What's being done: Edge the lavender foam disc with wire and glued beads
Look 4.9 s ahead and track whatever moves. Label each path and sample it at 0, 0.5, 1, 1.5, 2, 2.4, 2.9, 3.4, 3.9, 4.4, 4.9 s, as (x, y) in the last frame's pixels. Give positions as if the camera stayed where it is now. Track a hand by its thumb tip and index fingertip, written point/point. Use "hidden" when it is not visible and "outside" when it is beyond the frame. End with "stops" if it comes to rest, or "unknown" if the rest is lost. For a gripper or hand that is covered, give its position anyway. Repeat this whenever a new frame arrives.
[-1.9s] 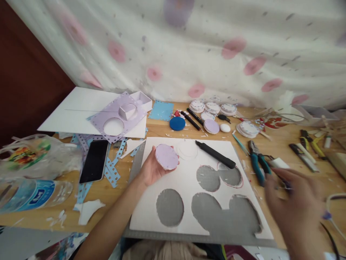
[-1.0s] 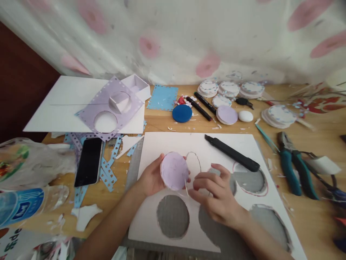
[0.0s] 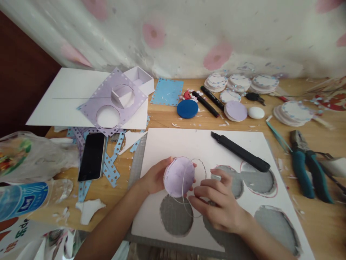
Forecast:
lavender foam disc: (179, 177) (179, 177) (180, 176) (183, 172) (184, 172) (185, 172) (184, 172) (182, 170) (180, 169) (182, 176) (186, 194)
thin white wire: (184, 196) (184, 197) (183, 200) (193, 194) (195, 194) (194, 194) (193, 191) (197, 186) (197, 188) (196, 198) (202, 204)
left hand: (172, 157)/(197, 164) (173, 158)/(197, 164) (173, 157)/(197, 166) (170, 155)/(192, 159) (171, 163)/(189, 161) (174, 163)/(190, 164) (172, 161)/(189, 164) (169, 158)/(186, 158) (167, 156)/(185, 159) (170, 163)/(191, 168) (178, 180)/(197, 187)
right hand: (202, 199)/(189, 202) (205, 198)/(189, 202) (203, 199)/(187, 202) (205, 193)/(196, 197) (205, 192)/(195, 197) (205, 192)/(193, 196) (202, 191)/(194, 195) (204, 189)/(196, 192) (205, 194)/(195, 196) (210, 204)/(201, 200) (229, 197)/(205, 177)

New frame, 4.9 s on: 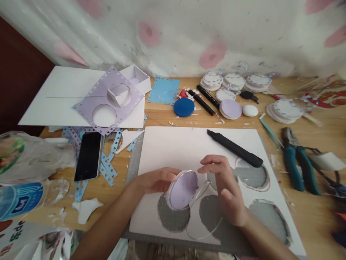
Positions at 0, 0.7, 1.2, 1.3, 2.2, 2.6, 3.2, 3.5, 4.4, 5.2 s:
lavender foam disc: (182, 190) (183, 192) (183, 191) (183, 191) (181, 189) (182, 179) (177, 174) (179, 175) (183, 170) (187, 172)
thin white wire: (197, 199) (197, 201) (197, 201) (197, 201) (194, 202) (194, 194) (183, 188) (184, 191) (185, 188) (211, 183)
left hand: (175, 177)/(193, 184) (177, 181)/(196, 189) (178, 178)/(196, 188) (178, 176)/(196, 187) (173, 169)/(178, 184) (174, 165)/(180, 165) (174, 166)/(176, 163) (175, 166)/(175, 164) (171, 163)/(171, 160) (165, 169)/(181, 153)
right hand: (223, 191)/(200, 173) (215, 197)/(197, 177) (210, 198)/(195, 177) (208, 198)/(195, 177) (202, 170)/(196, 170) (191, 175)/(192, 176) (186, 171)/(186, 172) (187, 172)/(188, 174) (193, 167)/(193, 168) (196, 165)/(196, 169)

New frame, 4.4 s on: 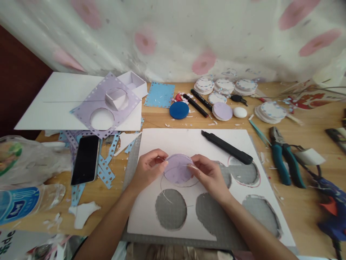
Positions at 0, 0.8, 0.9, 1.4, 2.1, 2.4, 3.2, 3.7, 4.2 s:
lavender foam disc: (179, 168) (183, 171) (182, 172) (177, 164) (179, 173) (178, 173) (180, 169) (191, 185) (189, 186)
thin white wire: (181, 186) (205, 179) (205, 181) (192, 151) (195, 156) (195, 155) (196, 162) (212, 208) (215, 209)
left hand: (167, 162)/(168, 160) (162, 167)/(176, 153) (166, 178)/(180, 153) (168, 171)/(177, 150) (169, 170)/(184, 159) (169, 169)/(184, 160) (164, 163)/(169, 150) (172, 172)/(176, 174) (174, 175)/(173, 178)
right hand: (188, 165)/(189, 166) (191, 164)/(191, 168) (190, 164)/(190, 169) (192, 184)/(188, 179) (193, 184)/(181, 185) (190, 184)/(179, 185) (191, 162)/(187, 167) (188, 166)/(188, 175) (187, 167)/(187, 177)

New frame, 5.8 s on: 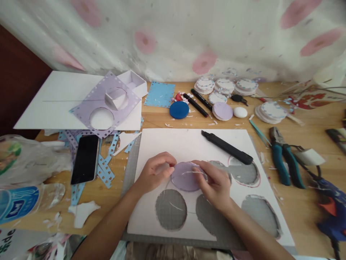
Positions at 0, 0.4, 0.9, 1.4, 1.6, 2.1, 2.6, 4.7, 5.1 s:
lavender foam disc: (187, 176) (185, 177) (186, 182) (183, 163) (177, 184) (176, 167) (178, 169) (168, 157) (168, 157)
thin white wire: (168, 191) (166, 191) (180, 209) (195, 193) (170, 214) (194, 163) (194, 157) (182, 143) (182, 143)
blue hot glue gun: (335, 201) (335, 201) (335, 201) (335, 201) (335, 201) (335, 201) (335, 201) outside (218, 161)
left hand: (173, 168)/(177, 169) (173, 169)/(173, 170) (170, 166)/(173, 173) (170, 164)/(174, 168) (170, 161)/(180, 173) (174, 173)/(175, 149) (177, 180)/(175, 154) (176, 173)/(160, 149) (178, 172)/(161, 146)
right hand: (194, 170)/(190, 166) (194, 171)/(189, 166) (190, 167)/(185, 169) (190, 166)/(188, 162) (185, 182)/(180, 177) (199, 180)/(198, 173) (191, 179)/(187, 177) (308, 186)/(331, 196) (208, 166)/(223, 158)

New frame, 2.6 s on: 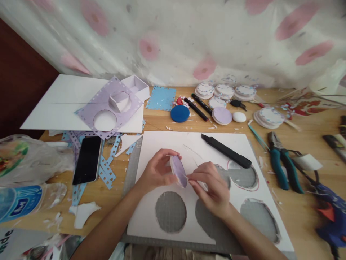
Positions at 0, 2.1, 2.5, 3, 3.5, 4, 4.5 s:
lavender foam disc: (178, 171) (169, 159) (169, 159) (171, 158) stops
thin white wire: (195, 159) (183, 146) (183, 145) (185, 146) stops
blue hot glue gun: (334, 205) outside (217, 164) (211, 165) (211, 167) stops
left hand: (178, 181)/(176, 156) (177, 175)/(162, 151) (179, 174)/(162, 148) (182, 176)/(165, 147) stops
right hand: (192, 181)/(188, 178) (305, 190)/(327, 200) (208, 169)/(223, 161) (204, 172)/(217, 171) (205, 174)/(217, 170) unknown

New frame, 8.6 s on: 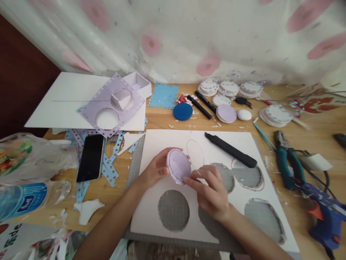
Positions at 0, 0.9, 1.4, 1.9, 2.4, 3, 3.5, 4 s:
lavender foam disc: (178, 166) (176, 162) (179, 159) (180, 171) (175, 176) (174, 177) (177, 180) (178, 182)
thin white wire: (202, 155) (196, 153) (195, 147) (191, 156) (182, 184) (164, 194) (167, 195) (180, 193)
left hand: (170, 172)/(183, 151) (167, 163)/(180, 146) (178, 181)/(168, 146) (163, 156)/(166, 150) (169, 158)/(172, 152) (176, 162)/(171, 163) (178, 164)/(177, 166) (175, 165)/(173, 167)
right hand: (199, 181)/(184, 181) (195, 180)/(189, 174) (195, 163)/(189, 172) (194, 166)/(193, 174) (186, 171)/(190, 179) (182, 172)/(184, 180) (185, 171)/(181, 170) (194, 161)/(189, 166)

